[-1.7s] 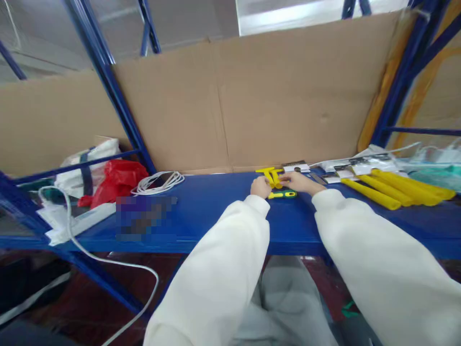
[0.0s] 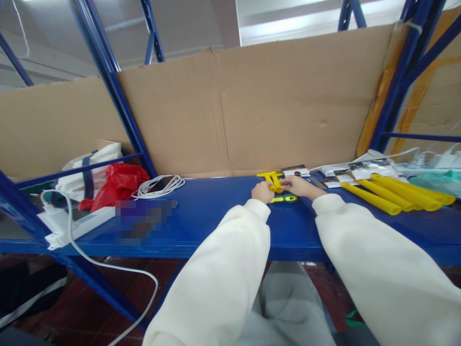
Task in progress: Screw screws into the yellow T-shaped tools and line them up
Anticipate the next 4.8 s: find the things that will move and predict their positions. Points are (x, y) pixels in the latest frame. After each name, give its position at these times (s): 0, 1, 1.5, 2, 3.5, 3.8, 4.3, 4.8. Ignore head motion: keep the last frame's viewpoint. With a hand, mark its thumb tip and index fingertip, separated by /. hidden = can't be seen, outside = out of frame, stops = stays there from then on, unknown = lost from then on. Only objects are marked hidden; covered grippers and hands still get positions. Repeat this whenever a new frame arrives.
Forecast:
yellow T-shaped tool: (364, 195) (364, 195) (364, 195) hidden hidden (299, 161) (283, 174) (278, 174)
black and white packaging card: (339, 180) (339, 180) (339, 180) hidden hidden (299, 158) (275, 168) (275, 169)
left hand: (269, 192)/(273, 185) (269, 193)/(273, 185) (270, 190)/(274, 183) (269, 189)/(276, 182) (270, 188)/(276, 180) (275, 178)/(265, 163) (277, 176)/(280, 178) (278, 176)/(276, 164)
right hand: (280, 186)/(276, 187) (280, 186)/(274, 186) (286, 183)/(284, 184) unknown

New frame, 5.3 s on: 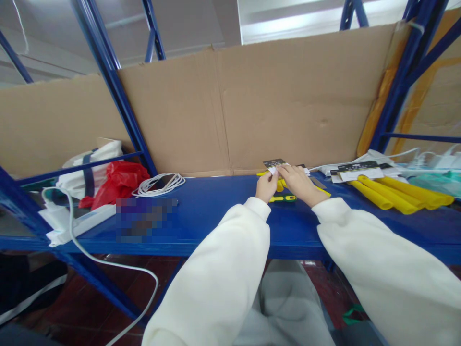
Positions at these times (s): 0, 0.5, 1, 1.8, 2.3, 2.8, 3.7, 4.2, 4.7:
yellow T-shaped tool: (295, 179) (279, 173) (272, 171) (264, 174) (262, 175) (257, 174) (259, 176) (260, 175) (263, 177)
black and white packaging card: (274, 165) (261, 162) (251, 160) (269, 168) (269, 168) (272, 169) (303, 164) (296, 164) (295, 171)
left hand: (276, 172)/(281, 174) (259, 169)/(266, 170) (251, 167)/(257, 166) (262, 167)/(265, 166) (257, 163)/(261, 165) (242, 165)/(257, 163) (259, 170)/(259, 172) (263, 170)/(263, 174) (265, 170)/(265, 173)
right hand: (283, 175)/(274, 167) (284, 176)/(281, 170) (282, 179)/(281, 174) (275, 170)/(277, 161) (276, 170)/(283, 174) (282, 162)/(291, 170) (315, 164)/(320, 164) (305, 162)/(309, 160) (299, 167)/(302, 163)

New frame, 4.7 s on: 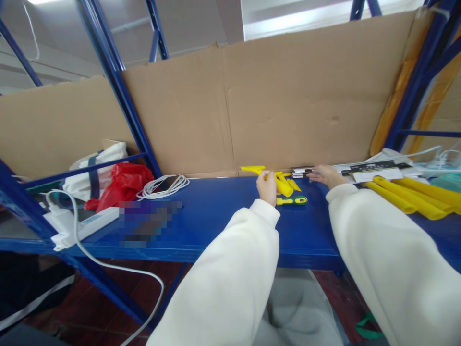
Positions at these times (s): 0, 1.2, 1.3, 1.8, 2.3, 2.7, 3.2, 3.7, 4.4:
green and yellow screwdriver: (287, 201) (287, 201) (287, 201) (287, 201) (284, 194) (286, 186) stops
yellow T-shaped tool: (272, 179) (276, 186) (275, 186) (251, 186) (249, 190) (251, 191) (251, 191) (249, 188) (252, 190)
left hand: (272, 171)/(272, 174) (279, 179)/(268, 167) (277, 178)/(272, 167) (257, 181)/(254, 180) (256, 185)/(256, 183) (260, 185)/(258, 185) (257, 185)/(261, 185) (256, 182)/(260, 180) (260, 186)/(262, 187)
right hand: (307, 168)/(310, 163) (305, 172)/(307, 168) (305, 172)/(304, 170) (283, 198)/(289, 199) (281, 196)/(281, 195) (286, 188)/(285, 186) (286, 188)/(286, 186) (286, 188)/(287, 186) (290, 188)/(289, 183)

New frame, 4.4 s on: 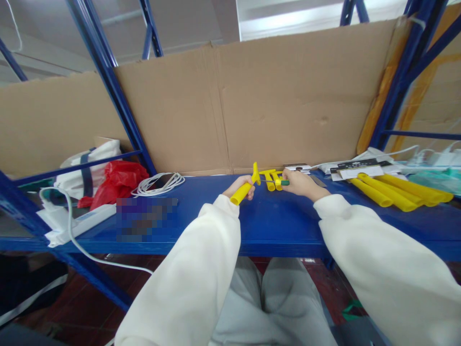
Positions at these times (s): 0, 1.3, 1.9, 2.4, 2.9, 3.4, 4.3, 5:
right hand: (282, 185)/(281, 180) (287, 184)/(287, 177) (291, 185)/(288, 177) (288, 185)/(288, 179) (290, 183)/(287, 179) (291, 184)/(287, 182) stops

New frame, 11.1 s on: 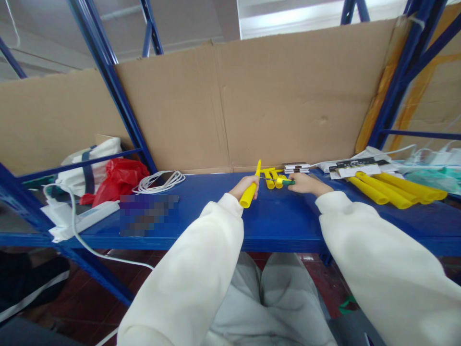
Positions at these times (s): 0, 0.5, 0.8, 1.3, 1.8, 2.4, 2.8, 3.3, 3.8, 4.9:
green and yellow screwdriver: (280, 182) (281, 181) (281, 181) (281, 180) (281, 181) (281, 181) (282, 181) (283, 184) (280, 191) (293, 192)
right hand: (289, 187)/(286, 184) (290, 186)/(287, 182) (291, 187)/(288, 184) (293, 186)/(288, 183) (291, 187)/(287, 184) (292, 188)/(287, 184) (290, 187)/(287, 186) (293, 190)/(289, 187) (292, 194)/(285, 192) (256, 190)/(253, 190)

